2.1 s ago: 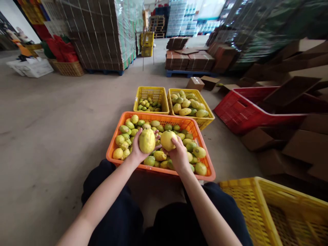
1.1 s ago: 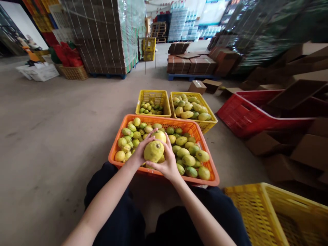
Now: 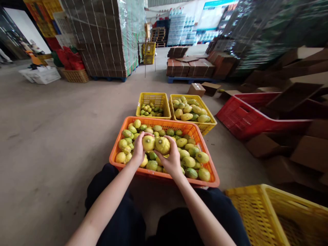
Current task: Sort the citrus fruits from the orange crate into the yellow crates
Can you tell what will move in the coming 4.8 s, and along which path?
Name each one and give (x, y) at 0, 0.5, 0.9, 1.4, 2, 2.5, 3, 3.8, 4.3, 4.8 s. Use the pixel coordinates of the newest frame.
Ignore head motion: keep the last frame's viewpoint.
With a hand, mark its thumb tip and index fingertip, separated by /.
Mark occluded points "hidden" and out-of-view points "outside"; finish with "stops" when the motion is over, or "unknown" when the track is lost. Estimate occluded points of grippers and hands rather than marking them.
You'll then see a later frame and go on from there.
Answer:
large yellow-green citrus fruit: (162, 145) (168, 145) (173, 147) (173, 144) (174, 147) (203, 153) (197, 151) (186, 153) (198, 109) hidden
small round yellow citrus fruit: (148, 143) (155, 142) (149, 141) (155, 139) (157, 140) (157, 173) hidden hidden hidden hidden
left hand: (145, 132)/(148, 137) (153, 135)/(154, 134) (145, 131)/(151, 130) (149, 131)/(152, 127) (153, 132)/(157, 131) (160, 162)/(160, 169) (156, 127)/(156, 129) unknown
right hand: (155, 150)/(163, 138) (171, 142)/(169, 137) (178, 140)/(170, 138) (178, 137)/(171, 131) (179, 140)/(174, 138) (207, 145)/(203, 140) (200, 143)/(196, 140) (187, 147)/(186, 147) (197, 106)/(195, 107) (184, 124)/(186, 118)

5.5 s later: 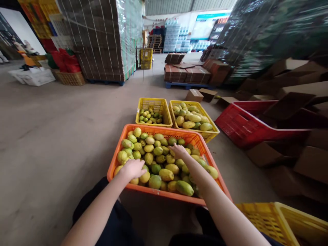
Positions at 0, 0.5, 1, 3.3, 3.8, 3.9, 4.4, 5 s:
oval yellow citrus fruit: hidden (157, 161) (131, 158) (130, 154) (134, 155) (133, 156) (131, 150) (166, 174)
large bumpy yellow-green citrus fruit: hidden hidden hidden hidden (149, 162) (147, 164) (159, 151) (195, 174)
right hand: (176, 158)/(169, 149) (160, 170)/(152, 153) (169, 161)/(166, 158) (158, 160)/(160, 158) (144, 167)/(146, 162) (145, 169)/(146, 162) (158, 161)/(158, 146) (198, 157)/(184, 162)

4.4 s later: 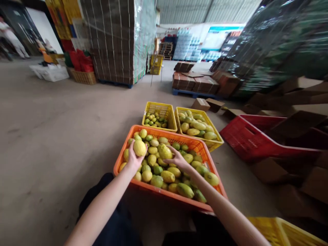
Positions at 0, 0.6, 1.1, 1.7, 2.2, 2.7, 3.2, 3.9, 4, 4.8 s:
oval yellow citrus fruit: (139, 148) (172, 172) (168, 168) (161, 155) (163, 156) (160, 156) (163, 157) (159, 154) (159, 154) (165, 162)
large bumpy yellow-green citrus fruit: (165, 152) (198, 175) (189, 175) (188, 168) (194, 171) (193, 172) (191, 167) (191, 169) (189, 169) (191, 178)
left hand: (135, 139)/(136, 138) (173, 156)/(174, 161) (169, 151)/(171, 159) (156, 144)/(163, 146) (162, 149)/(168, 146) (157, 146)/(164, 145) (159, 145)/(165, 148) (159, 155)/(165, 151) (160, 155)/(165, 150) (165, 148)/(168, 153)
right hand: (163, 161)/(165, 148) (203, 160)/(189, 163) (191, 160)/(183, 162) (193, 159)/(186, 159) (198, 164)/(189, 159) (199, 163)/(190, 158) (200, 164)/(195, 156) (197, 167)/(188, 159) (196, 166)/(187, 160) (199, 163)/(193, 165)

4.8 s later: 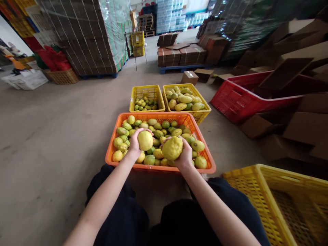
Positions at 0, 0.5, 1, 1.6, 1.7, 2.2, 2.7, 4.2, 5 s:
oval yellow citrus fruit: (145, 140) (153, 146) (155, 149) (145, 143) (143, 142) (136, 142) (133, 142) (147, 141) (165, 138)
large bumpy yellow-green citrus fruit: (172, 148) (168, 152) (170, 153) (169, 148) (168, 150) (161, 143) (157, 143) (169, 147) (186, 148)
left hand: (143, 127)/(146, 131) (152, 136)/(161, 141) (156, 140)/(157, 143) (144, 132)/(149, 132) (140, 133)/(147, 132) (131, 136)/(140, 136) (128, 136)/(134, 135) (143, 135)/(147, 135) (161, 132)/(166, 132)
right hand: (178, 134)/(172, 137) (172, 141)/(170, 147) (173, 142)/(173, 148) (172, 136)/(170, 139) (170, 137)/(166, 139) (164, 137)/(157, 138) (160, 137)/(153, 138) (173, 139)/(166, 140) (190, 139)/(182, 141)

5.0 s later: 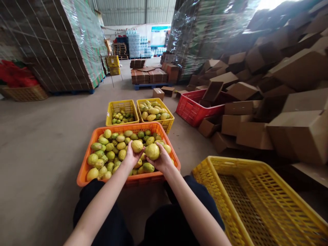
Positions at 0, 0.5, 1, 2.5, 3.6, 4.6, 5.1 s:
oval yellow citrus fruit: (137, 146) (130, 145) (118, 148) (129, 143) (125, 143) (122, 146) (123, 148)
large bumpy yellow-green citrus fruit: (152, 152) (148, 150) (139, 149) (148, 146) (142, 143) (145, 146) (145, 147)
left hand: (133, 141)/(137, 140) (125, 140)/(134, 140) (114, 140)/(124, 138) (122, 140)/(136, 141) (131, 148)/(123, 137) (116, 137)/(121, 132) (120, 136)/(122, 138)
right hand: (155, 144)/(149, 146) (149, 142)/(143, 144) (141, 140)/(133, 143) (152, 140)/(141, 145) (137, 150)/(146, 136) (148, 139)/(143, 134) (148, 139)/(140, 137)

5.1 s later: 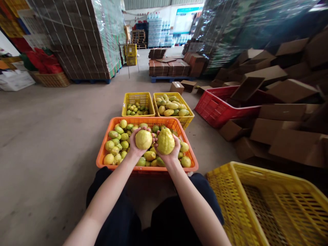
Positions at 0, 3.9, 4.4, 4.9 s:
right hand: (170, 134)/(162, 130) (177, 97)/(180, 95) (168, 134)/(167, 132) (163, 159)/(161, 154)

